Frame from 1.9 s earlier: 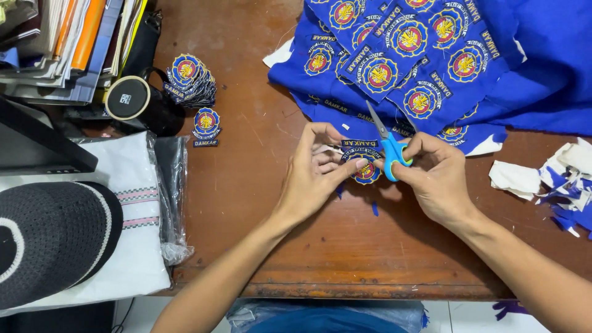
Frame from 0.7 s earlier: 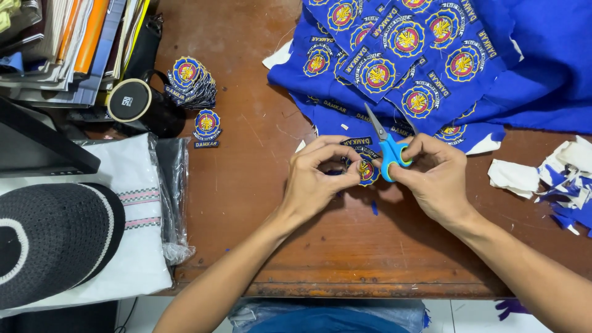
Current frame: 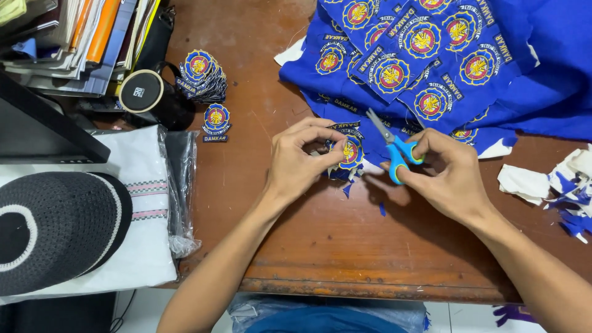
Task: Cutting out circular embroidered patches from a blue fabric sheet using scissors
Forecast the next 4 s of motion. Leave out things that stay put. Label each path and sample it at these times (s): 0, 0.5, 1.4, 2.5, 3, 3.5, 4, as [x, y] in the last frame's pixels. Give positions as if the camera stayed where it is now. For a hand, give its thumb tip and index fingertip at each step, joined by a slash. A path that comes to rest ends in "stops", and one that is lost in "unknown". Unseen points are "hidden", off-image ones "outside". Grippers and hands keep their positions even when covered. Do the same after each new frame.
blue-handled scissors: [394, 145] [394, 147] [389, 150] [383, 162] [383, 163] [384, 163] [392, 146]
round embroidered DAMKAR patch: [346, 148] [371, 165] [368, 165] [339, 151] [339, 150] [339, 150] [357, 159]
left hand: [344, 145]/[344, 140] [371, 167]/[372, 151] [370, 165]/[369, 157] [341, 151]/[343, 145] [341, 151]/[343, 144] [340, 148]/[344, 145] [355, 156]/[357, 147]
right hand: [393, 168]/[415, 166] [400, 169]/[417, 160] [394, 172]/[410, 163] [395, 181]/[419, 172] [396, 179]/[419, 173] [398, 180]/[421, 176] [387, 171]/[404, 169]

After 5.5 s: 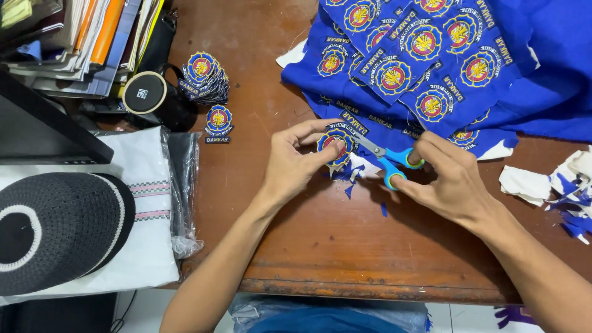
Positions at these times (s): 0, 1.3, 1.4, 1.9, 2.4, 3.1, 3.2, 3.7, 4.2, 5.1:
blue-handled scissors: [384, 156] [379, 159] [379, 158] [378, 161] [377, 158] [376, 159] [377, 159] [378, 159] [394, 145] [401, 146]
round embroidered DAMKAR patch: [338, 143] [334, 144] [333, 143] [335, 144] [335, 145] [334, 146] [335, 146] [333, 149] [338, 147] [373, 166]
left hand: [348, 145]/[344, 121] [336, 149]/[338, 130] [337, 149]/[337, 131] [342, 146]/[343, 128] [342, 144]/[341, 129] [340, 147]/[341, 130] [339, 146]/[340, 128] [337, 149]/[338, 131] [343, 149]/[341, 131] [384, 170]/[382, 158]
right hand: [390, 172]/[417, 166] [383, 178]/[411, 171] [385, 175]/[413, 171] [381, 178]/[409, 174] [384, 173]/[406, 172] [384, 173]/[406, 173] [384, 172]/[407, 172] [388, 171]/[408, 172] [394, 164]/[411, 164] [395, 170]/[413, 171]

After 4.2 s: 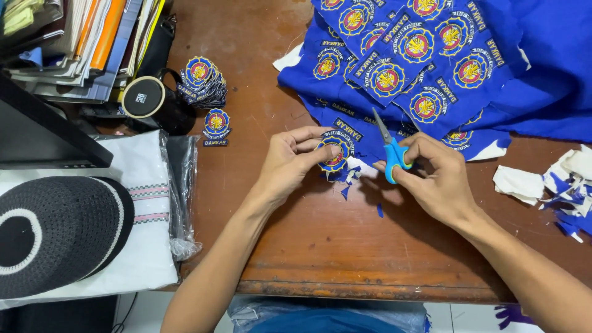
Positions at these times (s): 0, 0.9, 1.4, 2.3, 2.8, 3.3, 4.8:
blue-handled scissors: [390, 146] [397, 147] [394, 148] [395, 146] [399, 172] stops
round embroidered DAMKAR patch: [335, 149] [370, 167] [367, 168] [363, 175] [350, 168] stops
left hand: [340, 151]/[338, 133] [380, 171]/[378, 159] [372, 166]/[376, 165] [368, 170]/[366, 164] [350, 166]/[354, 161] [347, 171]/[352, 167] [348, 163]/[353, 161]
right hand: [390, 164]/[407, 165] [392, 171]/[409, 172] [390, 175]/[405, 173] [380, 172]/[399, 175] [419, 193]/[436, 184] [414, 195]/[434, 186] [413, 190]/[434, 183]

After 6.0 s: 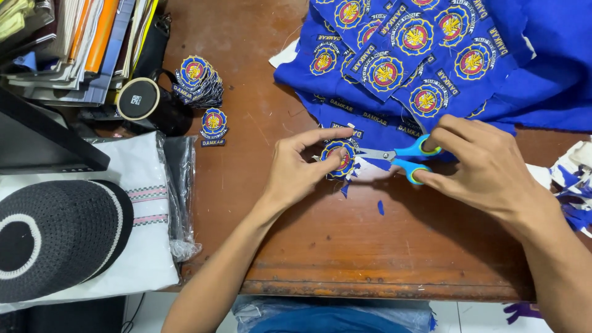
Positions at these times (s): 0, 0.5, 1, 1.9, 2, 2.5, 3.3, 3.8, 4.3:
blue-handled scissors: [394, 156] [397, 149] [391, 150] [389, 153] [389, 153] [387, 154] [380, 157] [374, 160] [371, 159]
left hand: [340, 153]/[351, 133] [333, 146]/[344, 129] [343, 150]/[344, 127] [342, 153]/[345, 126] [342, 154]/[346, 128] [344, 154]/[349, 134] [334, 142]/[337, 129] [331, 147]/[337, 136] [332, 137]/[332, 122]
right hand: [411, 170]/[433, 153] [409, 163]/[434, 147] [401, 163]/[429, 154] [399, 167]/[427, 156] [400, 166]/[428, 156] [402, 166]/[426, 160] [391, 169]/[418, 167] [384, 171]/[411, 172] [375, 182]/[403, 174]

